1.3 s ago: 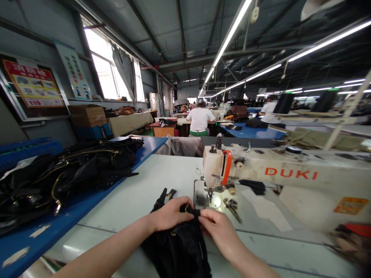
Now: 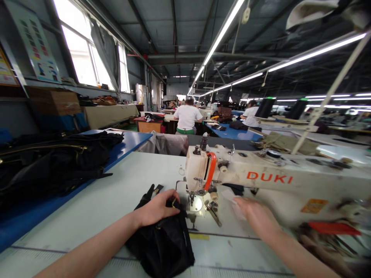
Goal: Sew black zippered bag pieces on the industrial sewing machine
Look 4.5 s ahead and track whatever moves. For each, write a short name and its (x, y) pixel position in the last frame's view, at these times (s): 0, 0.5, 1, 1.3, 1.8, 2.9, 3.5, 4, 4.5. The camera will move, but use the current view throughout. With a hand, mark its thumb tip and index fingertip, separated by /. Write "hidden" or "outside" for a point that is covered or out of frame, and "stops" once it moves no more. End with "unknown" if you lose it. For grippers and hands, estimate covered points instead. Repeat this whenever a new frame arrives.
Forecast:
black zippered bag piece: (163, 238) (159, 242) (156, 241) (163, 239) (168, 235) (169, 234) (171, 240) (172, 230) (173, 224)
light gray fabric patch: (235, 203) (204, 223) (188, 218) (193, 218) (199, 217) hidden hidden hidden hidden
left hand: (178, 211)/(179, 203) (176, 212)/(177, 204) (174, 215)/(175, 206) (182, 216)/(183, 208) (187, 215)/(188, 212) (187, 214)/(191, 209) (179, 223)/(195, 223) (183, 219)/(195, 212) (183, 215)/(195, 209)
right hand: (247, 208)/(234, 206) (222, 229)/(215, 228) (202, 229)/(188, 228) (200, 232)/(192, 235) (199, 234)/(191, 234) (198, 227)/(190, 222) (204, 226)/(191, 223) (203, 218)/(194, 218) (202, 216)/(194, 213)

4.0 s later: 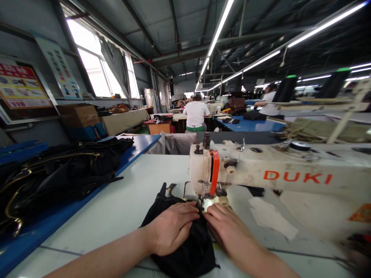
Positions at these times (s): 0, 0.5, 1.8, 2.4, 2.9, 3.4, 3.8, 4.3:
black zippered bag piece: (180, 238) (181, 231) (181, 228) (181, 229) (180, 230) (181, 223) (183, 220) (161, 234)
left hand: (190, 226)/(204, 219) (190, 222)/(204, 214) (188, 227)/(205, 215) (189, 227)/(207, 220) (189, 227)/(206, 218) (190, 219)/(206, 210) (190, 215)/(206, 207) (165, 234)/(184, 223)
right hand: (214, 225)/(204, 224) (213, 222)/(204, 218) (213, 225)/(205, 228) (214, 230)/(206, 230) (215, 225)/(204, 222) (215, 221)/(207, 221) (219, 224)/(212, 225) (216, 223)/(208, 228)

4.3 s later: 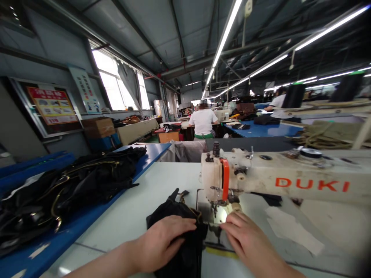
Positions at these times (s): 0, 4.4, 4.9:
black zippered bag piece: (177, 238) outside (133, 229)
left hand: (181, 238)/(198, 229) outside (172, 212)/(177, 217)

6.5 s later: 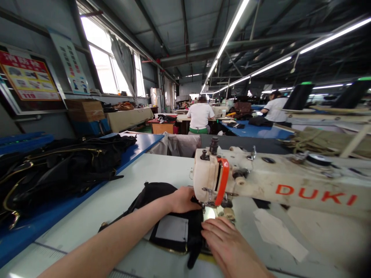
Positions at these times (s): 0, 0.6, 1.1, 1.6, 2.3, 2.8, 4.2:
light gray fabric patch: hidden hidden (142, 211) (144, 217) (146, 220) (135, 216) (144, 220)
light gray fabric patch: (209, 236) (209, 240) (210, 241) (210, 244) (211, 243) (209, 241) (211, 247)
left hand: (200, 208)/(204, 202) (202, 206)/(206, 200) (193, 207)/(199, 202) (190, 252)/(202, 241) (197, 242)/(202, 246) (171, 228)/(176, 211) (205, 234)/(204, 235)
right hand: (211, 240)/(199, 237) (212, 239)/(201, 234) (215, 243)/(202, 240) (214, 243)/(203, 245) (218, 241)/(207, 245) (217, 246)/(200, 242) (216, 249)/(200, 247)

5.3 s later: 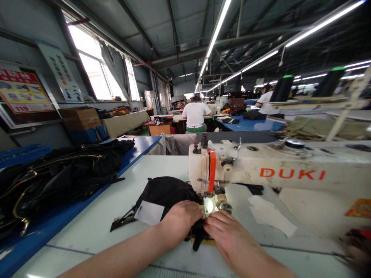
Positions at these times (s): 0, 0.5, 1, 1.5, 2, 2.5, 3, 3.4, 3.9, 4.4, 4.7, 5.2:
black zippered bag piece: (165, 206) (164, 206) (164, 206) (164, 205) (163, 204) (165, 201) (166, 201) (165, 201) (168, 197) (167, 198) (158, 205) (140, 225)
light gray fabric patch: (150, 212) (149, 212) (149, 214) (149, 213) (149, 212) (151, 209) (151, 208) (150, 208) (153, 203) (153, 203) (142, 212) (114, 228)
light gray fabric patch: hidden hidden hidden hidden hidden hidden hidden hidden hidden hidden (192, 208) (172, 237)
left hand: (204, 219)/(205, 221) (199, 220)/(205, 220) (197, 219)/(204, 220) (197, 220)/(205, 219) (196, 218)/(206, 217) (196, 211)/(205, 211) (198, 216)/(202, 217) (198, 217)/(203, 216) (197, 207)/(204, 208) (193, 203)/(201, 203) (182, 215)/(192, 209) (170, 230)/(174, 225)
right hand: (212, 234)/(200, 231) (215, 219)/(205, 220) (214, 220)/(205, 221) (213, 219)/(203, 213) (213, 219)/(203, 213) (214, 223)/(205, 223) (214, 224)/(206, 226) (215, 225)/(207, 227) (215, 218)/(203, 215) (216, 220)/(203, 215) (213, 224)/(201, 226) (179, 228)/(182, 238)

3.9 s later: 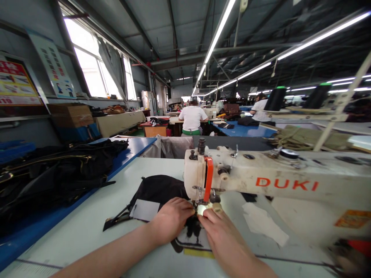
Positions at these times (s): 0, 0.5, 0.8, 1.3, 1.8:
black zippered bag piece: (161, 204) (159, 205) (150, 212) (129, 235) (138, 251)
light gray fabric patch: (145, 210) (145, 210) (132, 220) (99, 240) (97, 251)
light gray fabric patch: hidden hidden (185, 215) (163, 249) (176, 264)
left hand: (191, 215)/(198, 216) (187, 210)/(195, 211) (175, 223)/(186, 217) (161, 241)/(166, 235) (140, 268)/(154, 253)
right hand: (208, 227)/(197, 223) (210, 229)/(197, 223) (206, 234)/(194, 236) (172, 239)/(174, 249) (182, 255)/(187, 264)

